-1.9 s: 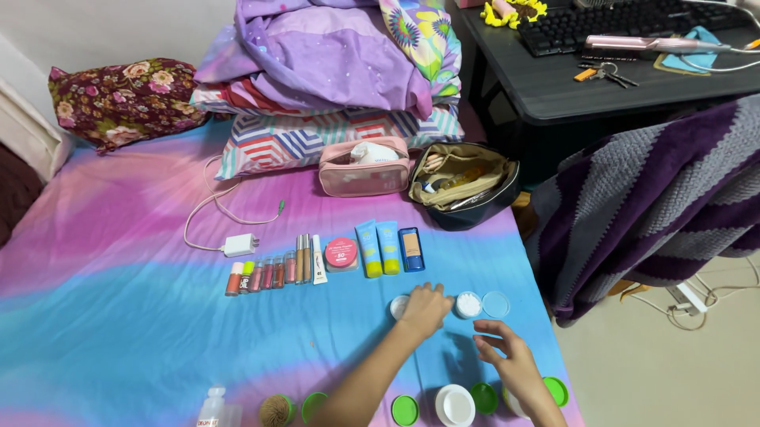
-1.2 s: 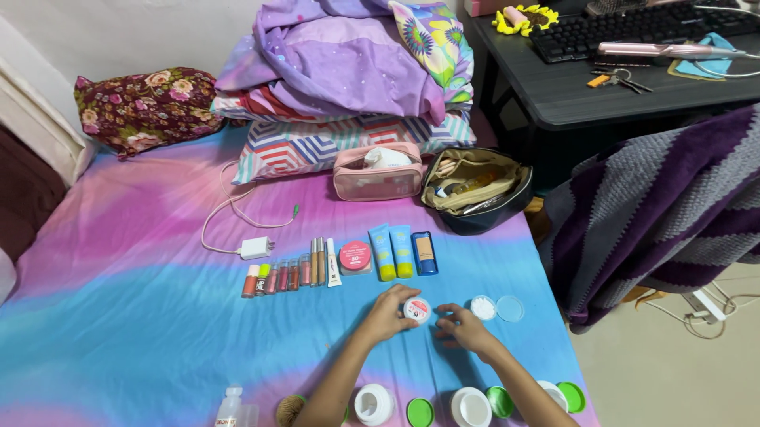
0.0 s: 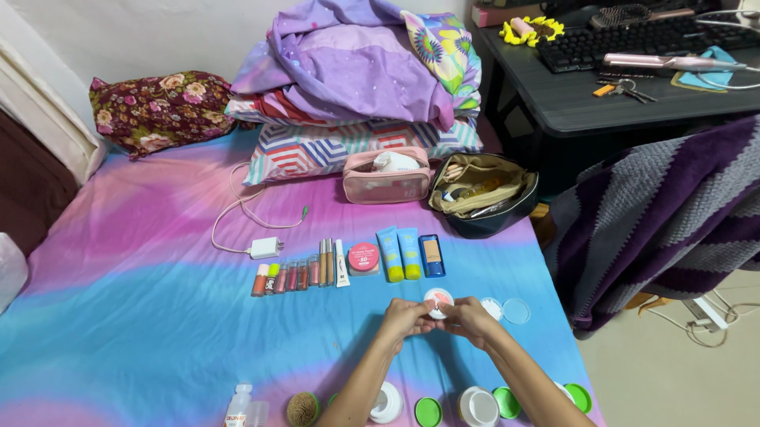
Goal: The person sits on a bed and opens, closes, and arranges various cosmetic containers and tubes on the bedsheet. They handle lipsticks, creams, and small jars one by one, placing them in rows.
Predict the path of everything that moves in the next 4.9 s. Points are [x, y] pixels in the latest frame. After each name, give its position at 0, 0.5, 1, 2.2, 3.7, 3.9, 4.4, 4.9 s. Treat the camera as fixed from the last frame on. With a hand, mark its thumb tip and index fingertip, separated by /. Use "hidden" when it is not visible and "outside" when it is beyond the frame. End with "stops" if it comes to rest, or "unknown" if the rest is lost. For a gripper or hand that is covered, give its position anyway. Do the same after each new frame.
small white cream jar: [438, 306] [424, 313] [264, 319] [258, 324] stops
white jar lid with red label: [438, 301] [424, 309] [263, 314] [257, 319] stops
small clear jar of white cream: [490, 310] [490, 310] [490, 310] [494, 309] [454, 314] [436, 310] [372, 317] [323, 308]
clear round jar lid: [517, 311] [517, 311] [495, 310] [482, 294] [454, 311] [436, 307] [373, 314] [323, 306]
left hand: [432, 301]/[435, 313] [413, 301]/[416, 309] [257, 310]/[260, 322] [488, 314]/[492, 276] [457, 327]/[456, 292] [433, 302]/[426, 295] [372, 303]/[376, 310] [333, 300]/[334, 308]
right hand: [441, 303]/[437, 311] [428, 311]/[425, 313] [509, 321]/[509, 301] [495, 284]/[476, 290] [467, 303]/[455, 307] [451, 299]/[440, 301] [389, 304]/[381, 305] [387, 314]/[391, 296]

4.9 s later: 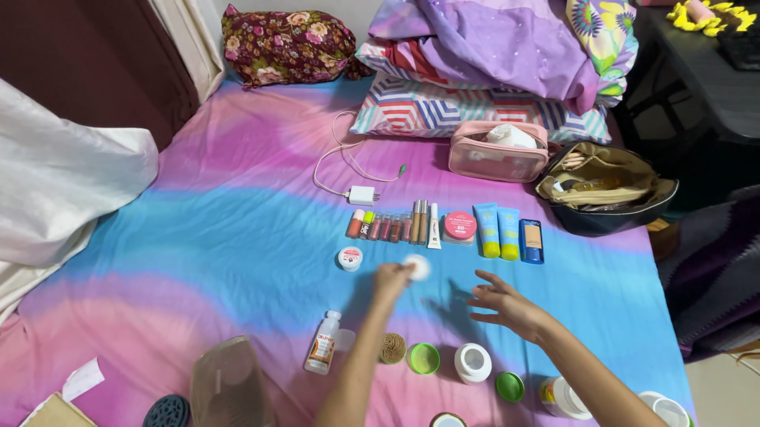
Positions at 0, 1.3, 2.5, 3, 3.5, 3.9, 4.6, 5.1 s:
small clear jar of white cream: [416, 268] [380, 272] stops
clear round jar lid: [416, 266] [380, 270] stops
white pump bottle with orange label: [323, 343] [326, 339] [494, 331] [510, 334] [513, 339] [525, 358] [530, 394] [435, 280]
clear pump bottle cap: [344, 339] [344, 339] [358, 294] [492, 305] [489, 313] [499, 329] [508, 350] [443, 257]
left hand: [416, 264]/[414, 272] [335, 331]/[320, 333] [367, 297]/[353, 284] [500, 321]/[499, 289] [554, 355]/[537, 296] [546, 324]/[528, 307] [509, 322]/[505, 316] [439, 299]/[428, 291]
right hand: [476, 290]/[478, 274] [479, 316]/[468, 307] [482, 322]/[467, 320] [496, 337]/[485, 329] [497, 349]/[493, 341] [497, 349]/[488, 341] [531, 351]/[496, 371] [506, 337]/[510, 301]

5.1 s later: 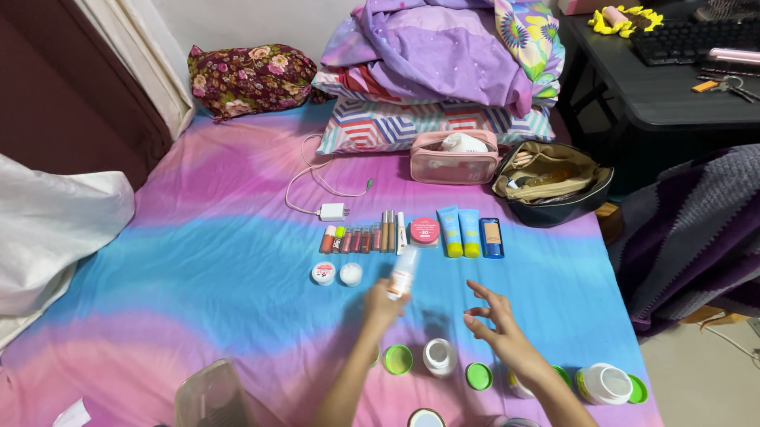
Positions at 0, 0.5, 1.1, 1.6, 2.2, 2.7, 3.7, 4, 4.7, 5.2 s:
white pump bottle with orange label: [401, 276] [382, 278] [385, 290] stops
clear pump bottle cap: [410, 255] [385, 263] [386, 270] stops
green toothpick container: [374, 355] [374, 355] [366, 341] [471, 323] [483, 327] [475, 335] [481, 334] stops
translucent green toothpick lid: [398, 359] [398, 359] [398, 359] [398, 359] [401, 302] [468, 306] [476, 326] [476, 323] [470, 313] [478, 318]
left hand: [410, 294]/[400, 289] [388, 293]/[375, 292] [375, 352]/[372, 324] [426, 320]/[419, 289] [418, 313]/[391, 284] [472, 304]/[474, 289] [485, 353]/[485, 303] [484, 350]/[483, 301] [478, 332]/[475, 296] [491, 344]/[480, 294]
right hand: [466, 319]/[469, 286] [478, 323]/[475, 296] [454, 348]/[444, 320] [461, 348]/[463, 310] [471, 350]/[475, 314] [465, 359]/[469, 316] [469, 353]/[483, 310] [468, 354]/[480, 314] [465, 358]/[464, 321] [470, 352]/[479, 317]

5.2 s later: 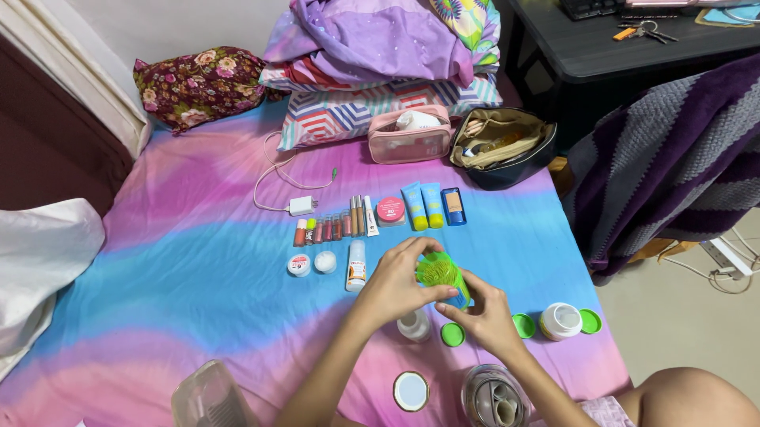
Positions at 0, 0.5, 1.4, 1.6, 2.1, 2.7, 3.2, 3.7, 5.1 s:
green toothpick container: [446, 283] [448, 286] [445, 288] [446, 287] [447, 290] [451, 281] [386, 265] stops
translucent green toothpick lid: [436, 270] [435, 274] [435, 278] [434, 277] [438, 280] [446, 270] [386, 252] stops
white supplement bottle with yellow label: [413, 325] [413, 325] [413, 325] [413, 325] [413, 325] [413, 325] [413, 325] [413, 325] [449, 341]
green bottle cap: [452, 334] [452, 334] [452, 334] [452, 334] [452, 334] [452, 334] [452, 334] [452, 334] [452, 308]
left hand: [452, 293]/[438, 250] [456, 298]/[438, 254] [453, 298]/[439, 257] [452, 299]/[438, 258] [453, 304]/[443, 257] [453, 289]/[446, 250] [392, 260]/[380, 247] [388, 288]/[393, 264] [465, 346]/[440, 305]
right hand: [439, 306]/[445, 274] [440, 307]/[449, 266] [441, 309]/[449, 266] [440, 308]/[450, 265] [439, 309]/[451, 265] [444, 311]/[463, 254] [453, 308]/[451, 268] [463, 324]/[451, 292] [459, 326]/[439, 294]

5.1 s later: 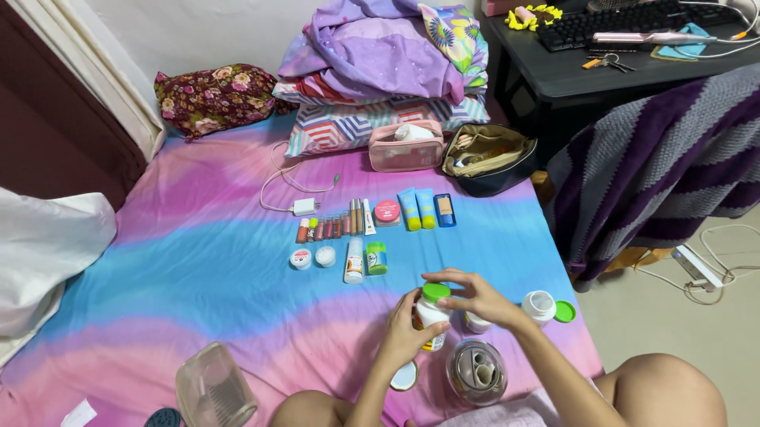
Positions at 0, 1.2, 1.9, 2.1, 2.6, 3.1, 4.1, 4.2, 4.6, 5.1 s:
white supplement bottle with yellow label: [432, 319] [441, 313] [450, 337] [440, 361] [448, 325] [457, 301] [451, 289] [430, 277] [409, 251] [410, 251]
green bottle cap: [436, 292] [463, 301] [472, 311] [472, 335] [474, 294] hidden hidden [428, 251] [406, 239] [404, 239]
left hand: [447, 325]/[426, 291] [449, 325]/[438, 288] [467, 344]/[461, 314] [435, 338]/[474, 335] [472, 336]/[468, 317] [483, 311]/[454, 272] [472, 298]/[442, 273] [445, 272]/[415, 261] [423, 259]/[397, 246] [442, 274]/[441, 260]
right hand: [441, 305]/[424, 278] [462, 287]/[456, 276] [474, 323]/[462, 302] [483, 352]/[457, 328] [476, 299]/[474, 289] [484, 291]/[477, 268] [459, 272]/[465, 261] [471, 267]/[478, 255] [499, 343]/[475, 291] [477, 331]/[479, 292]

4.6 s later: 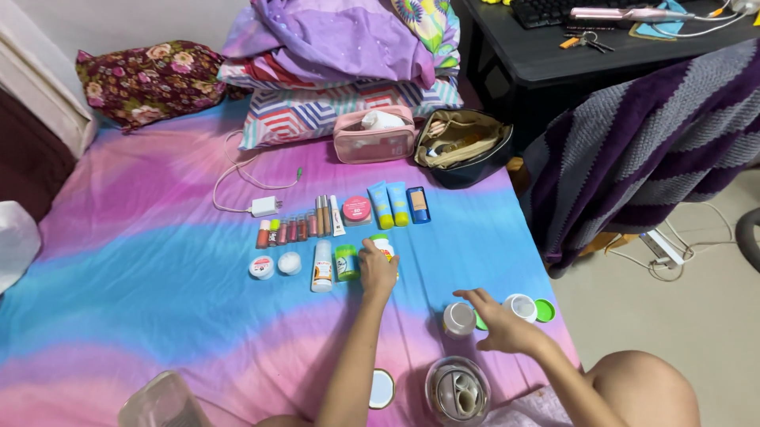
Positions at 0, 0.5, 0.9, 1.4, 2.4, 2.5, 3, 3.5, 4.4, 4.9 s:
white supplement bottle with yellow label: [458, 319] [464, 317] [507, 293] [488, 295] [504, 332] [507, 360] [428, 264] [408, 265] [416, 256] [416, 256]
green bottle cap: [481, 320] [481, 320] [485, 325] [428, 259] [507, 335] [512, 365] [422, 244] [406, 238] [411, 235] [411, 235]
white supplement bottle with yellow label: [519, 310] [519, 310] [519, 310] [519, 310] [519, 310] [519, 310] [519, 310] [519, 310] [511, 303] [495, 305]
green bottle cap: [544, 311] [544, 311] [544, 311] [544, 311] [544, 311] [544, 311] [544, 311] [544, 311] [551, 271] [512, 279]
left hand: [398, 258]/[370, 245] [418, 277]/[417, 262] [482, 338]/[486, 318] [435, 268]/[420, 249] [481, 332]/[503, 313] [489, 351]/[508, 339] [421, 262]/[427, 234] [410, 240]/[407, 232] [517, 325]/[511, 289] [507, 318]/[494, 284]
right hand: [481, 349]/[454, 294] [458, 339]/[458, 296] [494, 312]/[501, 273] [477, 313]/[483, 276] [485, 351]/[477, 314] [498, 375]/[482, 345] [492, 306]/[490, 256] [542, 346]/[535, 276] [552, 278]/[551, 256] [516, 291]/[500, 266]

